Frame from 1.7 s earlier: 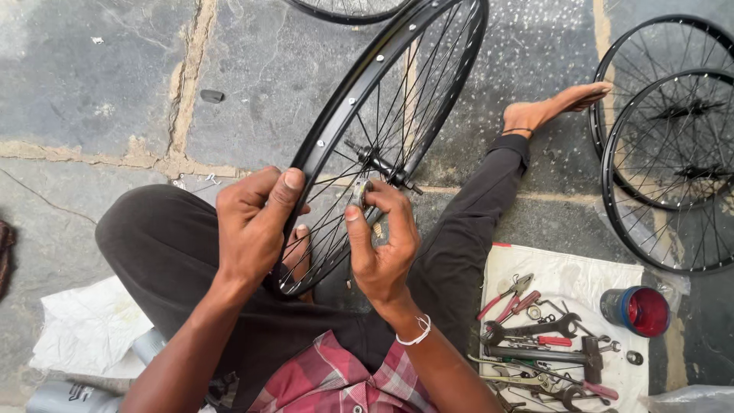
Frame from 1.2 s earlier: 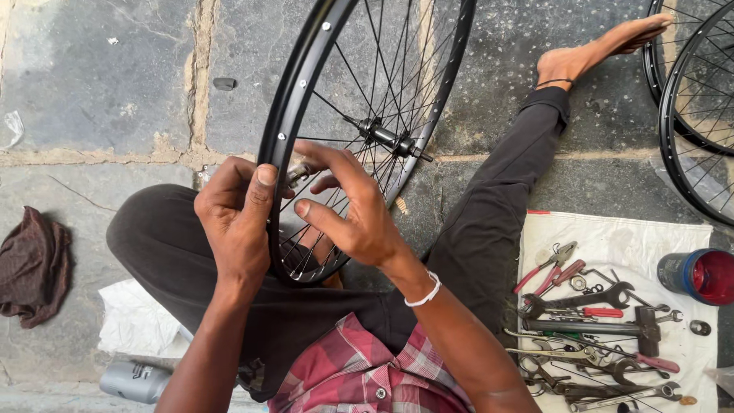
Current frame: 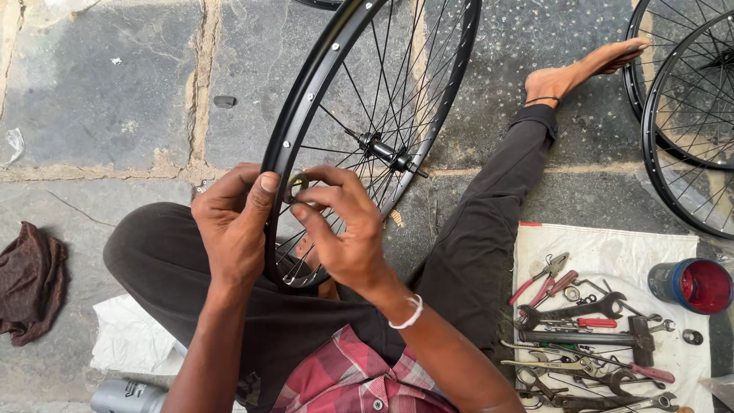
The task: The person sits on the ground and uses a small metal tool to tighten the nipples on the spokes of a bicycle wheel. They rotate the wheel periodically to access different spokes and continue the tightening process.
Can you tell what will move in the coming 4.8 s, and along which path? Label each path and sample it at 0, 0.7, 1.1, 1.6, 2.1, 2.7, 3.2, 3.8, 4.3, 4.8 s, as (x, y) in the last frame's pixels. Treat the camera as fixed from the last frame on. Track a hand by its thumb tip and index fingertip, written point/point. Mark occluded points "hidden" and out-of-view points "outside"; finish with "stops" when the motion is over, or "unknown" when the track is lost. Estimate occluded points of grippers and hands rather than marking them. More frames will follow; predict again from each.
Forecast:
black spoked bicycle wheel: (376, 140) (363, 153) (384, 140) (377, 148) (367, 152) (378, 152) (375, 150) (364, 140) (370, 147) (373, 153)
small round metal spoke wrench: (297, 187) (312, 201) (303, 204) (283, 215) (277, 224) (304, 207) (297, 219) (296, 210) (299, 220) (287, 195)
left hand: (274, 176)/(281, 174) (276, 163)/(276, 185) (273, 200)/(268, 218) (258, 208)/(258, 217) (247, 214)/(252, 225) (264, 179)/(275, 203) (269, 210)/(265, 238) (274, 195)/(278, 198) (270, 181)/(267, 208) (258, 196)/(260, 203)
right hand: (296, 208)/(302, 193) (305, 204)/(304, 185) (298, 217)/(302, 194) (276, 243)/(272, 194) (274, 248)/(265, 208) (298, 226)/(312, 208) (307, 244)/(301, 189) (291, 215)/(306, 204) (299, 229)/(300, 212) (293, 230)/(277, 178)

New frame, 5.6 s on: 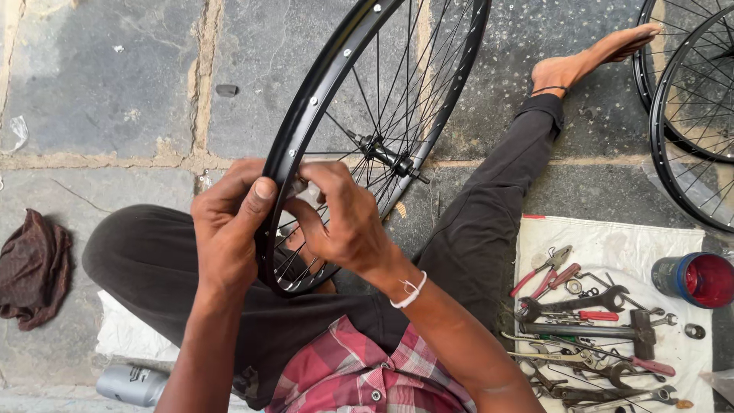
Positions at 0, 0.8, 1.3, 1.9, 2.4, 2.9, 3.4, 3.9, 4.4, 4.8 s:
black spoked bicycle wheel: (376, 142) (357, 146) (373, 131) (374, 135) (367, 130) (361, 140) (364, 140) stops
small round metal spoke wrench: (297, 186) (317, 168) (296, 189) (297, 181) (316, 170) (291, 206) (291, 216) (300, 195) (282, 195) (282, 198)
left hand: (271, 185)/(281, 175) (273, 137)/(278, 175) (272, 174)/(279, 179) (277, 173)/(292, 170) (256, 176)/(259, 182) (287, 239)/(265, 199) (287, 237)/(261, 206) (298, 231)/(281, 185) (283, 223)/(258, 196) (281, 225)/(256, 203)
right hand: (290, 202)/(306, 175) (310, 178)/(320, 162) (300, 214)/(285, 170) (289, 199)/(308, 174) (316, 176)/(327, 157) (296, 222)/(307, 192) (298, 229)/(284, 201) (306, 209)/(311, 181) (281, 218)/(281, 173) (281, 222)/(276, 172)

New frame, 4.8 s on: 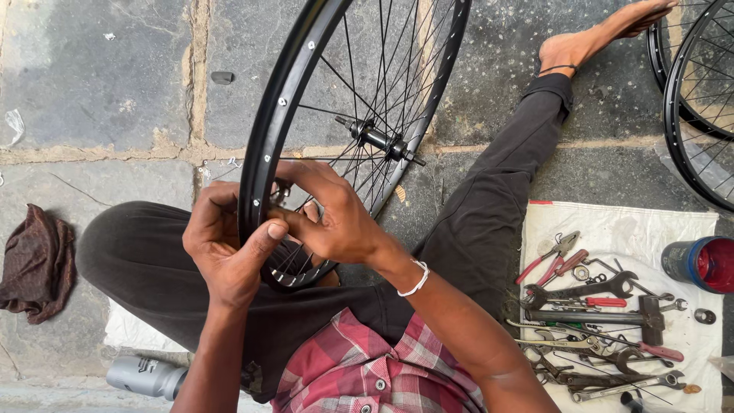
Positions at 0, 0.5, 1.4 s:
small round metal spoke wrench: (279, 193) (285, 199) (287, 213)
left hand: (278, 221)/(252, 199) (285, 220)/(260, 191) (264, 200)/(266, 216)
right hand: (278, 217)/(271, 167) (280, 194)/(288, 180) (289, 235)/(280, 199)

